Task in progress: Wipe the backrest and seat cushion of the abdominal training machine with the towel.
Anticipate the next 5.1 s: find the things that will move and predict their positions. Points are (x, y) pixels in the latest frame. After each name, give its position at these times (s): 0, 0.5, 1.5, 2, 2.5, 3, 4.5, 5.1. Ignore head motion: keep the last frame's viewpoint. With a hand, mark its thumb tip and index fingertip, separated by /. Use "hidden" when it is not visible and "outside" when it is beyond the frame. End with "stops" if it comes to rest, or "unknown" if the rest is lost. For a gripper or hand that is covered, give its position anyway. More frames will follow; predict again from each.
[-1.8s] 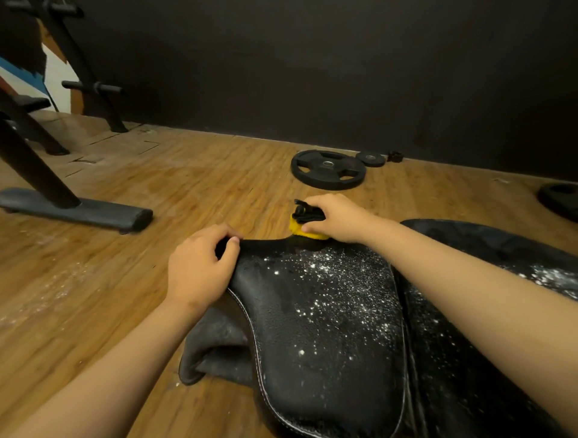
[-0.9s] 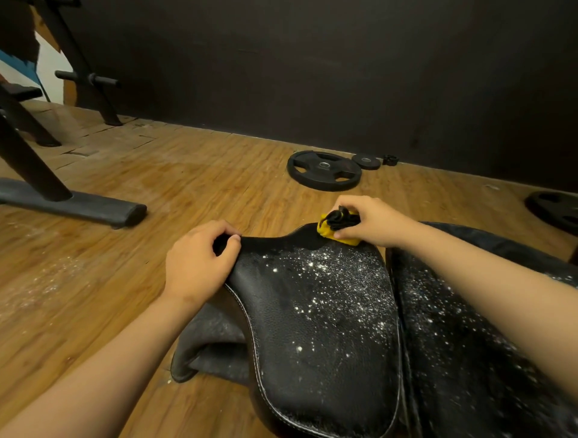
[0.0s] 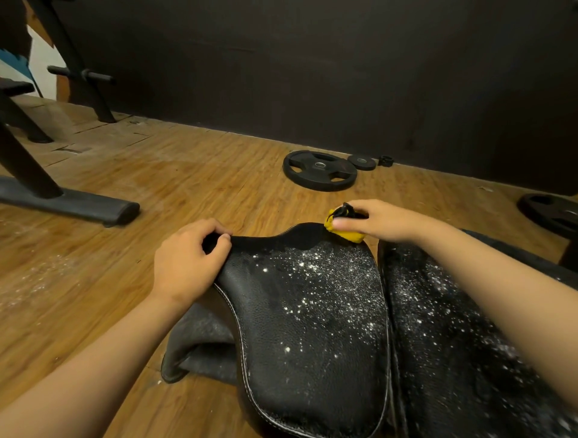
yellow and black towel: (344, 223) (345, 225) (370, 245) (369, 244) (363, 239) (364, 242) (289, 256) (261, 238)
right hand: (331, 221)/(333, 223) (341, 229)/(331, 216) (370, 260)/(370, 242) (366, 255)/(369, 238) (365, 249)/(364, 233) (359, 246)/(361, 237) (283, 262)/(286, 253) (251, 241)/(258, 232)

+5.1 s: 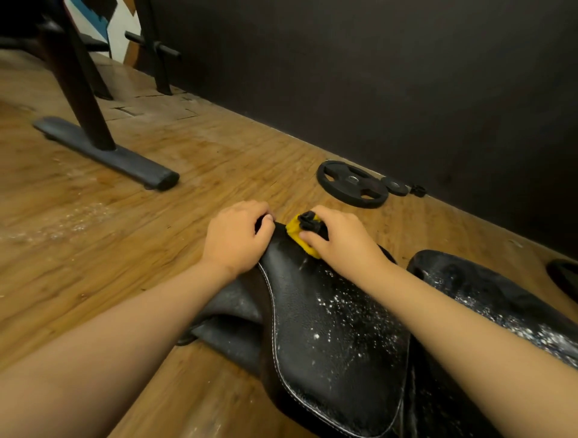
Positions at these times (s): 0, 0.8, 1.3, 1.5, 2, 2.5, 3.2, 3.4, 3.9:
yellow and black towel: (306, 231) (264, 215) (254, 231) (270, 275) (258, 239) (306, 293) (339, 250) (331, 264) (361, 269)
left hand: (270, 216)/(271, 221) (275, 268)/(227, 238) (276, 276)/(234, 249) (289, 331)/(262, 308) (267, 351)/(261, 321) (268, 351)/(263, 321) (270, 362)/(263, 321) (278, 361)/(263, 320) (283, 352)/(263, 321)
right hand: (297, 231)/(304, 225) (263, 221)/(260, 209) (252, 238)/(244, 219) (273, 283)/(259, 263) (257, 250)/(249, 230) (304, 306)/(291, 283) (334, 259)/(333, 246) (326, 273)/(320, 252) (356, 279)/(349, 263)

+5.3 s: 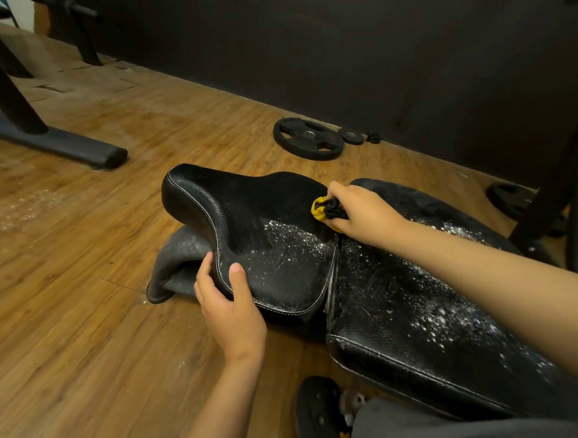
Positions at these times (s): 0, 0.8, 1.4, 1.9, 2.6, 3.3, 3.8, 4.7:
yellow and black towel: (327, 210) (333, 227) (327, 238) (321, 228) (267, 240) (230, 228) (206, 230) (262, 300)
left hand: (230, 270)/(211, 250) (229, 269)/(210, 251) (231, 265)/(212, 250) (230, 264)/(210, 250) (234, 263)/(212, 248) (234, 265)/(212, 248) (233, 264)/(207, 254) (216, 280)/(214, 280)
right hand: (324, 223)/(331, 206) (331, 237)/(337, 217) (325, 244)/(326, 230) (321, 233)/(316, 219) (263, 247)/(255, 232) (227, 235)/(216, 221) (207, 232)/(192, 219) (271, 318)/(251, 291)

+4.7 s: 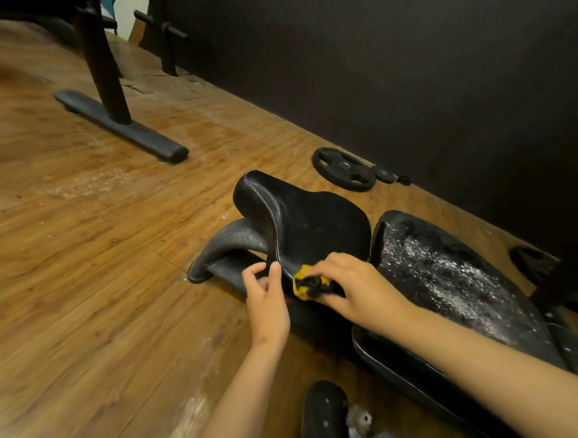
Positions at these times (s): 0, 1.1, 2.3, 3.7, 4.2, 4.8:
yellow and black towel: (311, 284) (333, 294) (315, 208) (332, 287) (479, 407) outside
left hand: (273, 263)/(270, 264) (294, 247)/(274, 238) (295, 248)/(274, 238) (289, 250)/(274, 240) (368, 309)/(369, 293) (389, 325)/(383, 310)
right hand: (315, 298)/(303, 275) (330, 307)/(334, 285) (311, 211)/(316, 204) (323, 292)/(323, 277) (452, 401)/(485, 393) outside

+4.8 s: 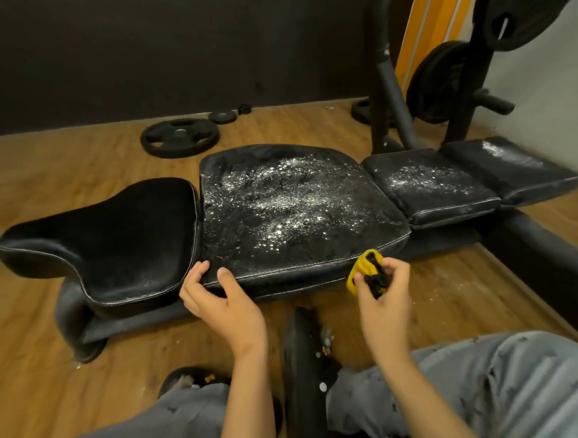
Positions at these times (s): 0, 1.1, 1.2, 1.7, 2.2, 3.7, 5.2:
yellow and black towel: (368, 275) (348, 280) (352, 278) (387, 267) (409, 257) (371, 284) (301, 310)
left hand: (220, 270)/(210, 262) (216, 271)/(207, 262) (215, 273)/(206, 262) (216, 275)/(205, 264) (216, 274)/(207, 263) (216, 274)/(207, 263) (227, 291)/(198, 286)
right hand: (356, 274)/(374, 262) (336, 287)/(347, 273) (340, 285)/(351, 271) (376, 270)/(387, 256) (397, 256)/(408, 243) (367, 277)/(378, 274) (293, 300)/(310, 297)

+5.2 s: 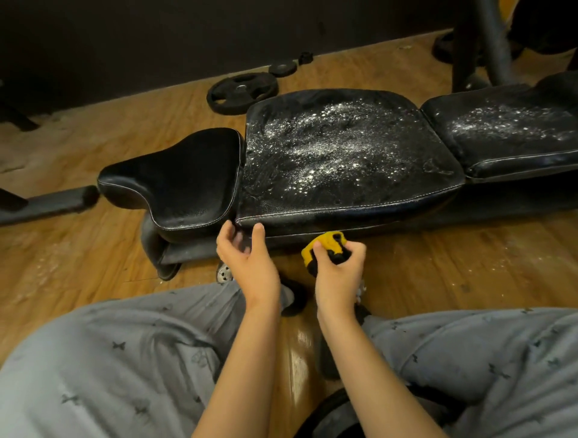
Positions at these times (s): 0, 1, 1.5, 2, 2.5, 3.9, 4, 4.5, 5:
yellow and black towel: (325, 251) (329, 253) (267, 255) (256, 254) (224, 231) (234, 233) (255, 228) (262, 227) (289, 241)
left hand: (257, 226)/(234, 220) (332, 246)/(332, 246) (264, 244)/(261, 242) (251, 240)/(255, 242) (224, 227)/(212, 228) (235, 227)/(225, 223) (262, 224)/(250, 215) (266, 221)/(256, 208) (293, 236)/(282, 227)
right hand: (318, 242)/(335, 241) (373, 195)/(372, 186) (372, 198)/(366, 188) stops

